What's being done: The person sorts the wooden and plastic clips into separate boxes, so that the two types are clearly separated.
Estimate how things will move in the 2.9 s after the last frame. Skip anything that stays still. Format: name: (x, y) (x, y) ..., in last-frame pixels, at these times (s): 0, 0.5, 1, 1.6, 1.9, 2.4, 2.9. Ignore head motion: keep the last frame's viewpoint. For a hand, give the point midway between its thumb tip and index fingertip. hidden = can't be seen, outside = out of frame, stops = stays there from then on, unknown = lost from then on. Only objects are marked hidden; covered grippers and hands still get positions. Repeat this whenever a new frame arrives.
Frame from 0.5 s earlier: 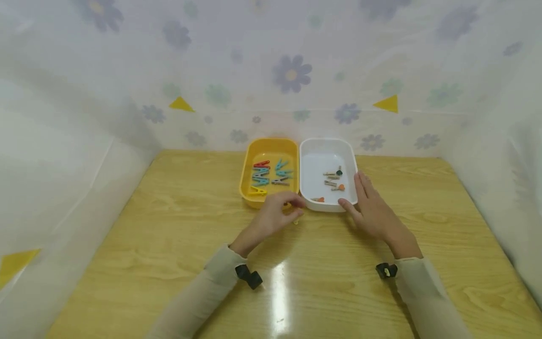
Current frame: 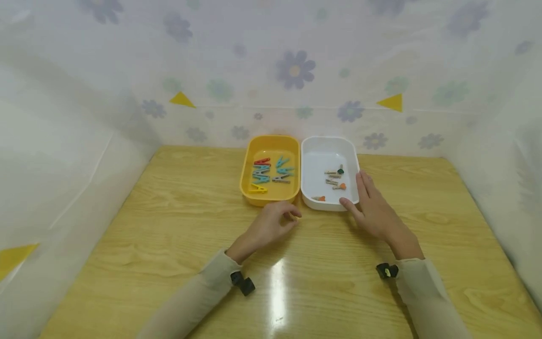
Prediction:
wooden clip with yellow decoration: (295, 218) (293, 218) (295, 224) (297, 224) (303, 228) (310, 214) (310, 183)
left hand: (301, 221) (292, 218) (291, 222) (294, 223) (299, 227) (307, 211) (305, 181)

